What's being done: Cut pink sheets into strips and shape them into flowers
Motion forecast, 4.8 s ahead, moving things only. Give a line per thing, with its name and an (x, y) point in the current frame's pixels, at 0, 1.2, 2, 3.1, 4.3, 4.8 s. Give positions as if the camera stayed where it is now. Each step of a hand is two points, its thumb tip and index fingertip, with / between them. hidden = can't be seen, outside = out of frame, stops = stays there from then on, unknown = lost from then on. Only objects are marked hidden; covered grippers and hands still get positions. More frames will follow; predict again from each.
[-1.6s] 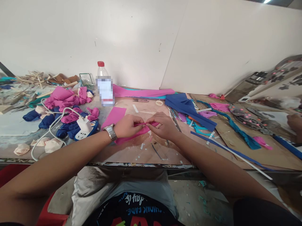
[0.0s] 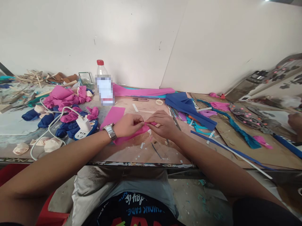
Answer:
long pink paper strip: (127, 137) (142, 129) (143, 119) (136, 129) (131, 136) (137, 134)
left hand: (144, 124)/(142, 128) (145, 123)/(143, 125) (142, 117)/(141, 120) (142, 117)/(140, 120) (142, 123)/(139, 126) (141, 125)/(140, 128)
right hand: (146, 124)/(146, 124) (148, 124)/(148, 126) (149, 116)/(152, 107) (144, 128)/(144, 130) (152, 120)/(149, 118) (152, 118)/(148, 121)

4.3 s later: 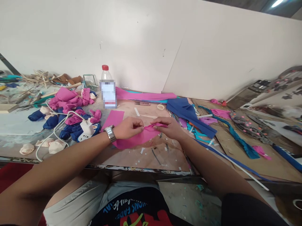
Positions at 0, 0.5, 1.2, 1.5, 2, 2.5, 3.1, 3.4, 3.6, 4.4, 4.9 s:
left hand: (143, 129)/(140, 132) (142, 131)/(140, 134) (144, 131)/(143, 133) (144, 129)/(143, 131) (145, 131)/(143, 133) (146, 131)/(144, 133) (147, 129)/(145, 131) (148, 129)/(145, 131) (148, 128)/(146, 130) (149, 131)/(145, 131) (148, 134)/(144, 134)
right hand: (153, 127)/(150, 124) (153, 125)/(149, 127) (154, 127)/(153, 132) (156, 125)/(153, 130) (154, 130)/(153, 133) (153, 127)/(153, 129) (151, 131)/(152, 134) (153, 126)/(152, 131) (156, 125)/(153, 128) (155, 125)/(151, 126) (156, 125)/(152, 126)

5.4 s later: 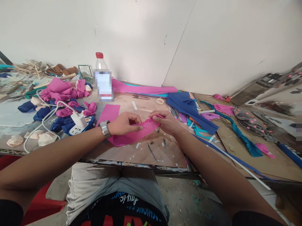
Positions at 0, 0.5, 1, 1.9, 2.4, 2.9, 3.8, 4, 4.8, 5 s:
left hand: (143, 128)/(140, 128) (146, 129)/(143, 130) (143, 129)/(141, 131) (142, 124)/(139, 129) (141, 125)/(139, 128) (142, 129)/(141, 130) (143, 130)/(141, 133) stops
right hand: (152, 118)/(149, 117) (149, 119)/(146, 120) (149, 120)/(150, 125) (152, 116)/(150, 121) (151, 114)/(151, 119) (145, 126)/(146, 129) (144, 129)/(145, 131) (144, 130)/(144, 130) (144, 128)/(143, 129) (143, 128)/(143, 128)

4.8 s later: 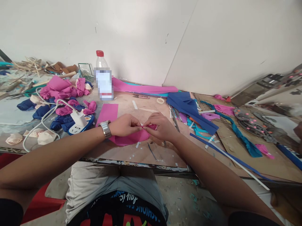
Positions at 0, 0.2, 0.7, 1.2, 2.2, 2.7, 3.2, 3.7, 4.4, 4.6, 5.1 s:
left hand: (143, 128)/(140, 133) (142, 127)/(139, 133) (137, 127)/(141, 131) (137, 126)/(142, 130) (143, 126)/(139, 130) (141, 127)/(140, 129) (142, 125)/(137, 130) (138, 127)/(140, 132) (141, 127)/(139, 131) stops

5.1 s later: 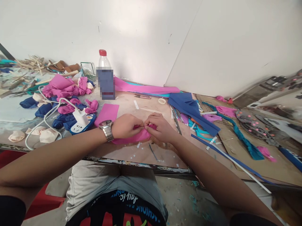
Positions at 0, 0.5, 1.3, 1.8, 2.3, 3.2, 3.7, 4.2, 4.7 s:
long pink paper strip: (128, 140) (132, 137) (126, 130) (127, 130) (129, 135) stops
left hand: (143, 128)/(141, 131) (145, 126)/(142, 128) (136, 97)/(129, 101) (145, 113)/(140, 118) (144, 125)/(140, 129) (143, 128)/(136, 132) (137, 129)/(138, 133) (144, 127)/(138, 131) (143, 127)/(138, 131)

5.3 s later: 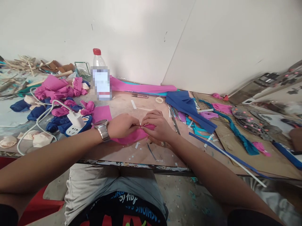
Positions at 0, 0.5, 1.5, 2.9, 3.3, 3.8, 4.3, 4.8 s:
long pink paper strip: (128, 139) (135, 134) (131, 137) (127, 137) stops

